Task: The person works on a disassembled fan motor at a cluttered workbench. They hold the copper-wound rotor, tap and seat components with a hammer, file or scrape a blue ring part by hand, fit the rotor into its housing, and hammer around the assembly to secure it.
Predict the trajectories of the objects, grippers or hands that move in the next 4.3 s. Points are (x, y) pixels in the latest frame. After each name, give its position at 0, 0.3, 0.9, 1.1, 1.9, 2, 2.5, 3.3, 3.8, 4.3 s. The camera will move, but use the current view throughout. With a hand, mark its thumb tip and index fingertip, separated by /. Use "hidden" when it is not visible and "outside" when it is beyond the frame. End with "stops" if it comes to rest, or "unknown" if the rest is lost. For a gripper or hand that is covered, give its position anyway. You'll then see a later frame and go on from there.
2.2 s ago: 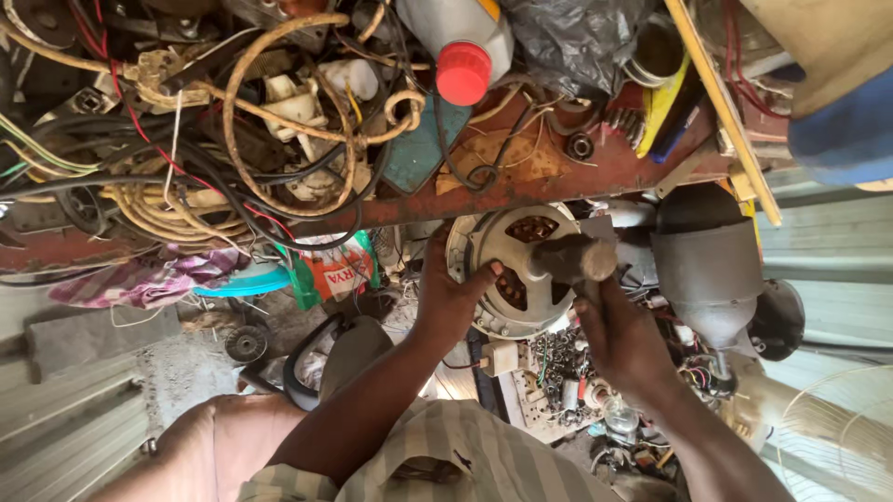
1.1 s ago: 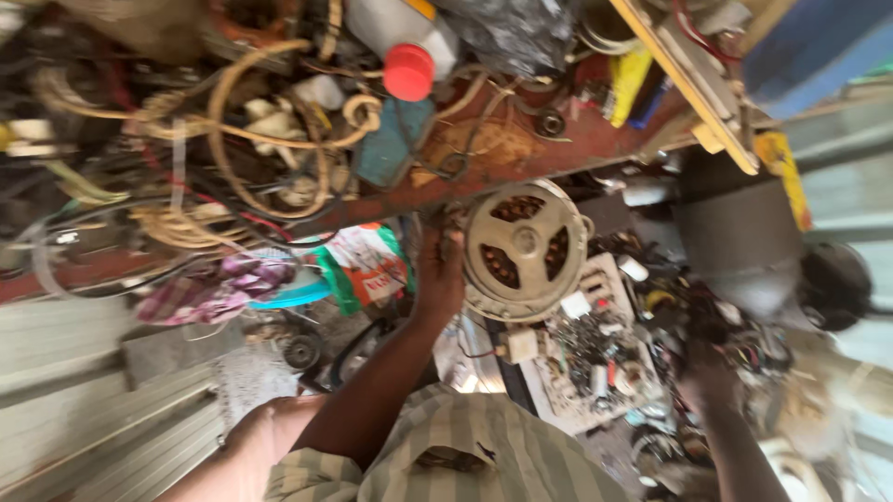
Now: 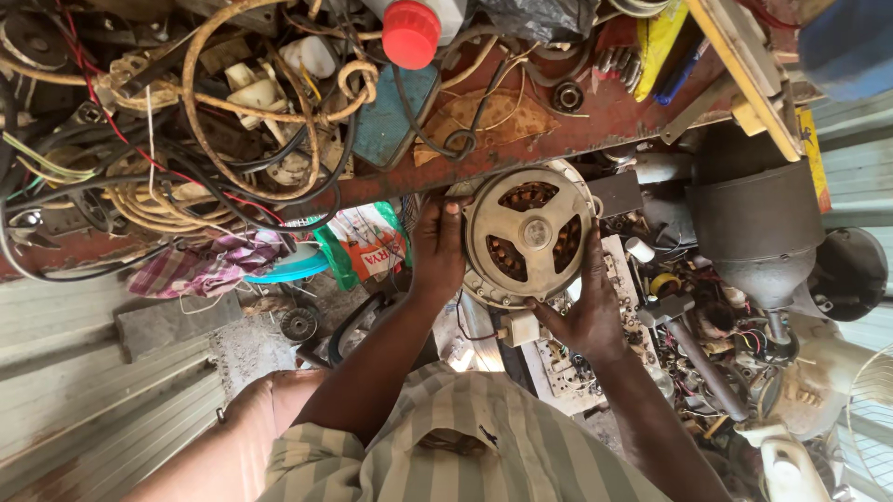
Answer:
round fan motor with copper windings and blue ring: (529, 236) (524, 232) (490, 251) (510, 304) outside outside outside (620, 478) outside outside
left hand: (455, 192)/(473, 193) (449, 183)/(449, 169) (454, 213)/(466, 184) (490, 270)/(504, 231) (581, 469)/(610, 483) (587, 472)/(614, 486) outside (609, 473)/(666, 429) outside/(675, 496) outside/(676, 493)
right hand: (522, 295)/(597, 219) (524, 303)/(595, 220) (551, 304)/(552, 267) (563, 376)/(565, 327) outside outside outside outside outside outside

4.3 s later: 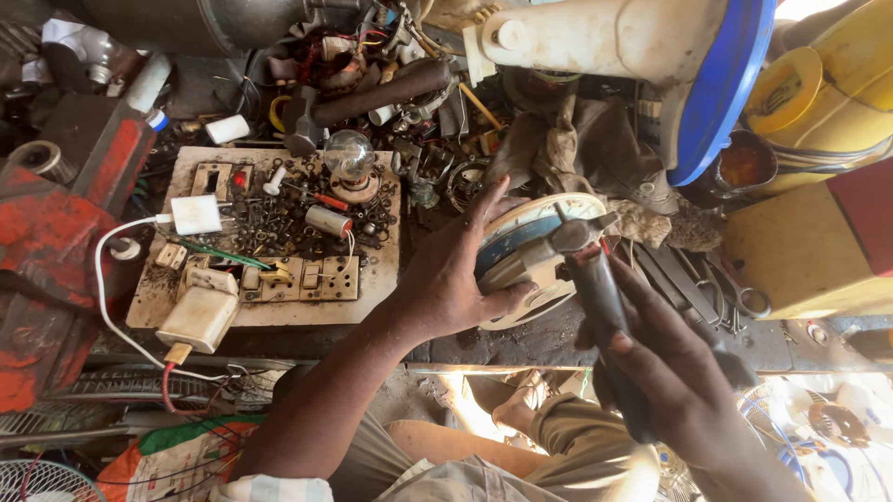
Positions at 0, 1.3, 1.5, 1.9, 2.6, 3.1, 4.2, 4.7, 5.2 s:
round fan motor with copper windings and blue ring: (537, 259) (544, 261) (546, 261) (552, 263) (550, 258) (555, 259) (549, 264) (551, 266) (573, 283)
small cross-peen hammer with gray handle: (603, 310) (633, 300) (611, 297) (646, 293) (693, 276) (611, 305) (685, 318) (616, 316) (743, 311)
left hand: (534, 290)/(499, 173) (544, 292)/(500, 172) (549, 295)/(507, 174) (553, 303)/(512, 179) (554, 302)/(506, 176) (559, 310)/(517, 179) (526, 226)/(562, 204) (528, 231)/(561, 212) (560, 255)/(576, 217)
right hand: (623, 342)/(615, 265) (646, 332)/(635, 287) (627, 347)/(634, 265) (664, 330)/(644, 289) (680, 338)/(696, 253) (630, 360)/(639, 275) (719, 299)/(665, 289) (673, 344)/(670, 277) (762, 339)/(730, 284)

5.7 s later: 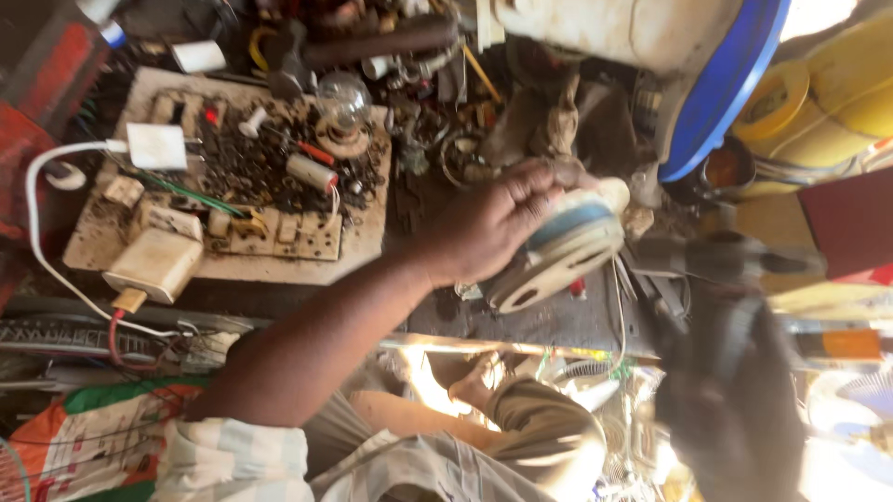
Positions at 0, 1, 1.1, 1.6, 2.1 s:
small cross-peen hammer with gray handle: (721, 321) (627, 299) (666, 295) (607, 305) (698, 331)
left hand: (555, 198)/(585, 190) (544, 192)/(572, 190) (541, 188)/(570, 188) (540, 190)/(568, 188) (539, 284)/(534, 162)
right hand: (739, 345)/(691, 294) (644, 347)/(636, 291) (677, 337)/(675, 279) (610, 352)/(623, 276) (673, 356)/(728, 326)

